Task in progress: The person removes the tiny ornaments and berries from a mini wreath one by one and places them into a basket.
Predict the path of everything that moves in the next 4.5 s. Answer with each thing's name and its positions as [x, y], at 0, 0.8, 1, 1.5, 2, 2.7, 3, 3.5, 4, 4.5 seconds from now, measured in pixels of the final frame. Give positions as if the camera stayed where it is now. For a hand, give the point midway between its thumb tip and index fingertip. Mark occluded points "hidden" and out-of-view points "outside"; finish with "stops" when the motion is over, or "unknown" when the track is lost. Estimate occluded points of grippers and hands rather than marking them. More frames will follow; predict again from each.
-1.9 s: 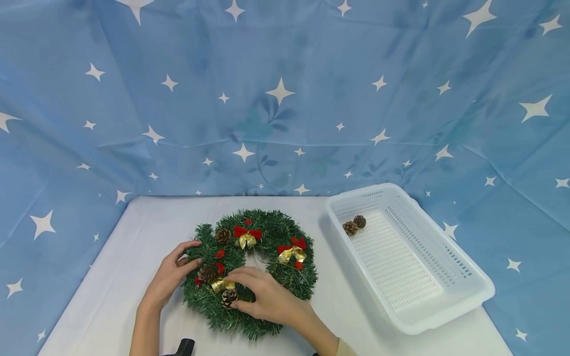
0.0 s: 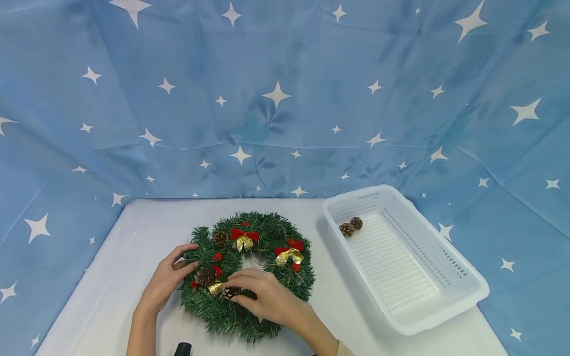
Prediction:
small white-tipped pinecone: [232, 293] [246, 282] [252, 276] [263, 263] [275, 257] [292, 247] [298, 245] [310, 240] [324, 235] [335, 229]
right hand: [231, 295] [248, 283] [253, 278] [265, 266] [276, 260] [295, 252] [300, 248] [313, 242] [328, 238] [340, 231]

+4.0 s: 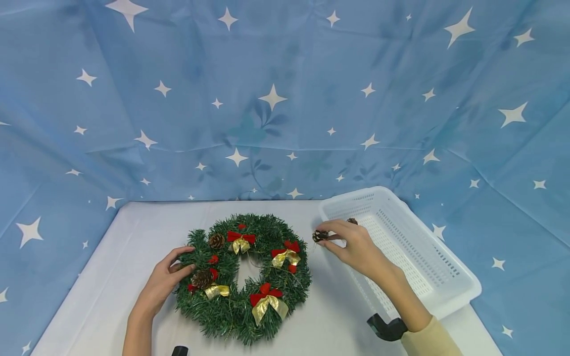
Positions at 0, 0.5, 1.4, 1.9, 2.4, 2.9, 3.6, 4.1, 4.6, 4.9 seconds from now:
small white-tipped pinecone: [320, 235] [331, 230] [352, 221] [361, 220] [366, 222] [367, 223] [367, 223] [364, 221] stops
right hand: [324, 238] [336, 232] [357, 222] [363, 221] [368, 223] [370, 223] [370, 222] [366, 221] stops

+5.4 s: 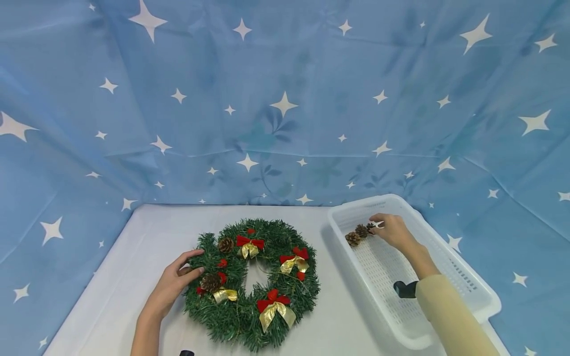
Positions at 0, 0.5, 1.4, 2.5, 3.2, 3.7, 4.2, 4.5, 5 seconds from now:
right hand: [375, 225] [375, 220] [357, 223] [329, 232] [312, 243] [299, 247] [287, 250] [280, 252] [266, 259]

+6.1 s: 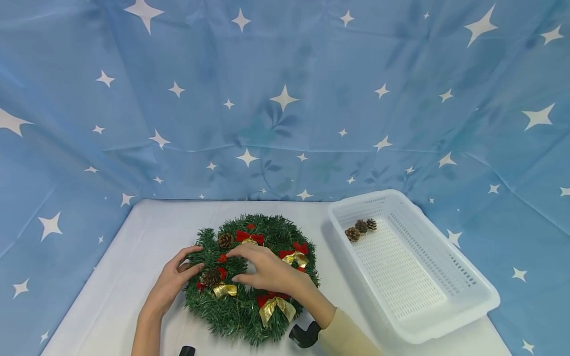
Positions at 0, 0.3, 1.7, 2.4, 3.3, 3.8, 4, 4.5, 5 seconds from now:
small brown pinecone: [211, 278] [211, 278] [211, 278] [213, 276] [216, 268] [220, 265] [225, 263] [236, 260] [248, 254]
right hand: [233, 269] [227, 271] [213, 280] [213, 278] [218, 270] [222, 267] [225, 265] [233, 263] [244, 258]

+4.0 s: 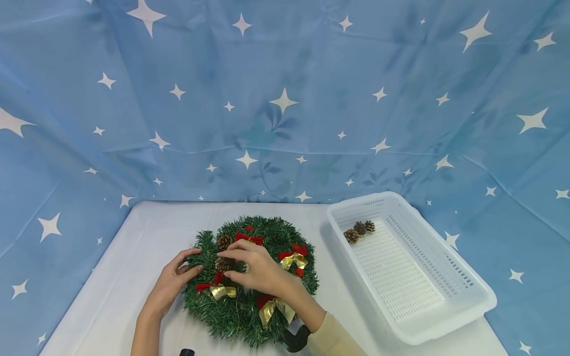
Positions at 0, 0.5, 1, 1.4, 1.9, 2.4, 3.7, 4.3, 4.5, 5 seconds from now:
small brown pinecone: [224, 264] [235, 261] [247, 255] [255, 254] [264, 250] [274, 245] [300, 239] [321, 234] [330, 233] [348, 228]
right hand: [225, 265] [233, 263] [244, 259] [251, 255] [260, 251] [270, 248] [299, 241] [321, 237] [329, 234] [348, 229]

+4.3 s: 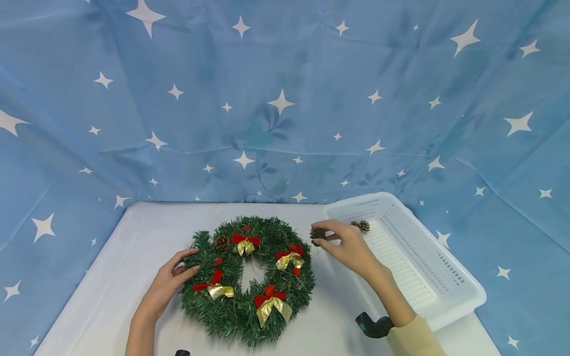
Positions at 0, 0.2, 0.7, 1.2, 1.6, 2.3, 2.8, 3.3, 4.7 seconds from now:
small brown pinecone: [318, 233] [327, 233] [344, 227] [353, 225] [362, 224] [364, 230] [363, 234] stops
right hand: [318, 236] [326, 234] [344, 228] [354, 227] [362, 224] [365, 229] [363, 235] stops

